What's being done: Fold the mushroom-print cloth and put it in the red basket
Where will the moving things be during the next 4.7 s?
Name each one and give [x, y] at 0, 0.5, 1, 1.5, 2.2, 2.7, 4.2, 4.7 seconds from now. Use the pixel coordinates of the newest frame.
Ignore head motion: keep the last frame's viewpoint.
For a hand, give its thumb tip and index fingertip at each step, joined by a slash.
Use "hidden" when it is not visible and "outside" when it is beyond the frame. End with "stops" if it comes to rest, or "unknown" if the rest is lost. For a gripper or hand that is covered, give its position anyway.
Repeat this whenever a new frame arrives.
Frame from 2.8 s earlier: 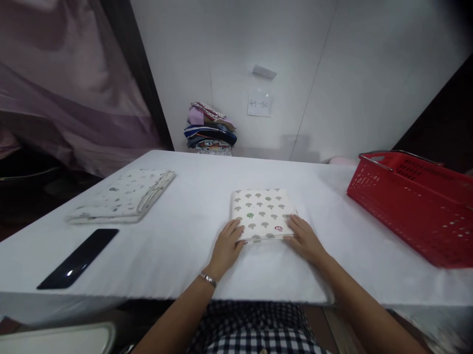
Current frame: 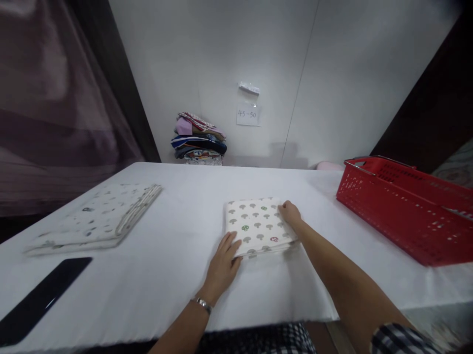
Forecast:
left hand: [237, 255]/[242, 243] [239, 257]/[242, 243] [240, 258]/[244, 245] [255, 225]/[248, 213] [247, 209]/[240, 201] [242, 213]/[237, 204] [242, 253]/[245, 246] [241, 256]/[243, 247]
right hand: [281, 206]/[282, 209] [279, 205]/[281, 206] [260, 222]/[264, 211] [258, 212]/[262, 202] [263, 209]/[267, 202] [264, 210]/[267, 202] [299, 240]/[290, 234] [300, 248]/[291, 239]

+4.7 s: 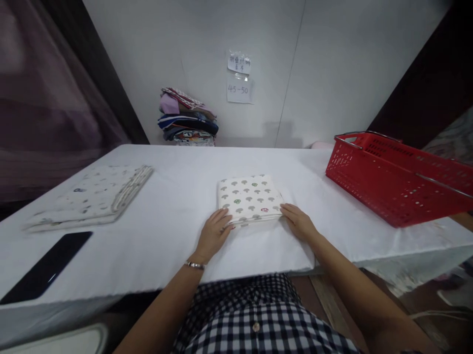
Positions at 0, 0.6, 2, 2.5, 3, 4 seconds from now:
left hand: [231, 224]/[233, 217] [228, 222]/[231, 217] [261, 216]/[260, 215] stops

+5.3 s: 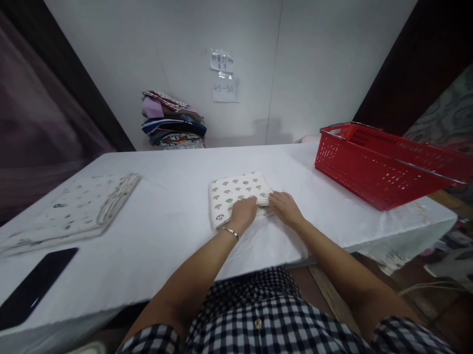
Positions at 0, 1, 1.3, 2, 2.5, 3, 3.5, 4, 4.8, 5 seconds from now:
left hand: [256, 206]/[255, 202] [254, 204]/[254, 199] [254, 204]/[254, 199] [254, 204]/[254, 201] [253, 202]/[253, 201] [254, 204]/[254, 202] [255, 208]/[255, 204] [254, 201]/[258, 197] [262, 210]/[268, 204] [261, 210]/[268, 205]
right hand: [271, 206]/[266, 201] [266, 214]/[263, 212] [264, 214]/[262, 211] [265, 215]/[259, 210] [258, 211]/[254, 207] [259, 214]/[256, 212] [262, 216]/[257, 212] [267, 217]/[263, 214] [271, 220]/[264, 218] [271, 221]/[264, 219]

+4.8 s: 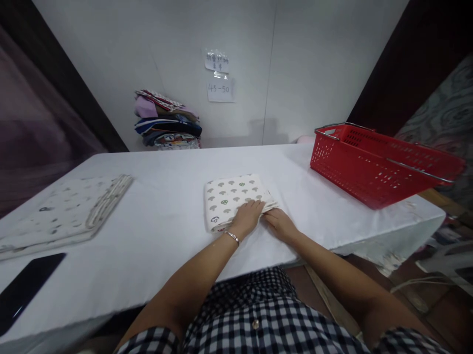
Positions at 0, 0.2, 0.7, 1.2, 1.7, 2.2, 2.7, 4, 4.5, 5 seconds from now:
left hand: [258, 211]/[264, 204] [258, 211]/[264, 205] [260, 213]/[264, 209] [241, 218]/[247, 212] [238, 221]/[244, 214] [247, 217]/[246, 218] [248, 219]/[248, 216] [249, 215]/[252, 210] stops
right hand: [267, 221]/[260, 218] [267, 222]/[260, 220] [273, 217]/[265, 207] [271, 220]/[264, 210] [267, 213]/[263, 209] [265, 212]/[261, 210] [267, 216]/[263, 214] [265, 207]/[260, 207] [266, 216]/[260, 214] [266, 214]/[260, 211]

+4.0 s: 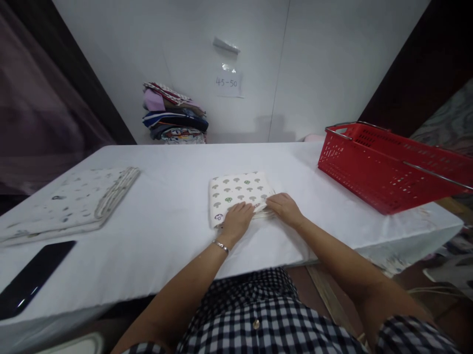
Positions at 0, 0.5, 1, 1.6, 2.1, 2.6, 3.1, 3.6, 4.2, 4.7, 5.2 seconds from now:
left hand: [254, 214]/[256, 209] [254, 219]/[256, 212] [255, 216]/[257, 212] [254, 214]/[258, 207] [260, 216]/[262, 215] [260, 214]/[261, 215] [259, 212]/[259, 210] [258, 214]/[255, 213] [258, 214]/[257, 211] [257, 217]/[260, 212] [233, 219]/[241, 210]

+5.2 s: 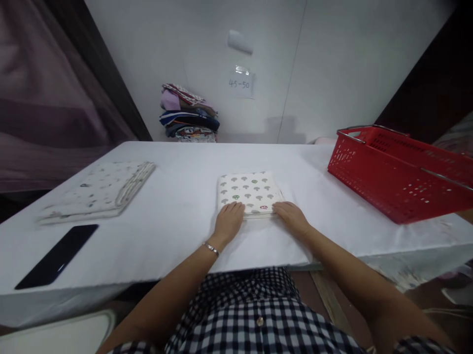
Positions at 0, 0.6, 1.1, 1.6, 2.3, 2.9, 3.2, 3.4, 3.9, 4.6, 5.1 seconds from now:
left hand: [239, 215]/[246, 208] [225, 218]/[226, 218] [223, 216]/[226, 219] [220, 215]/[226, 217] [221, 215]/[224, 217] [221, 216]/[225, 216] [220, 215]/[224, 215] [215, 208]/[219, 207] [226, 182]/[222, 182] [227, 178]/[222, 177] [227, 178]/[221, 176]
right hand: [277, 212]/[271, 209] [275, 215]/[265, 208] [234, 224]/[229, 223] [236, 224]/[230, 219] [226, 231]/[227, 222] [222, 228]/[223, 224] [220, 223]/[220, 222] [221, 223]/[220, 221] [221, 220]/[222, 221] [219, 221]/[223, 228] [212, 224]/[217, 226]

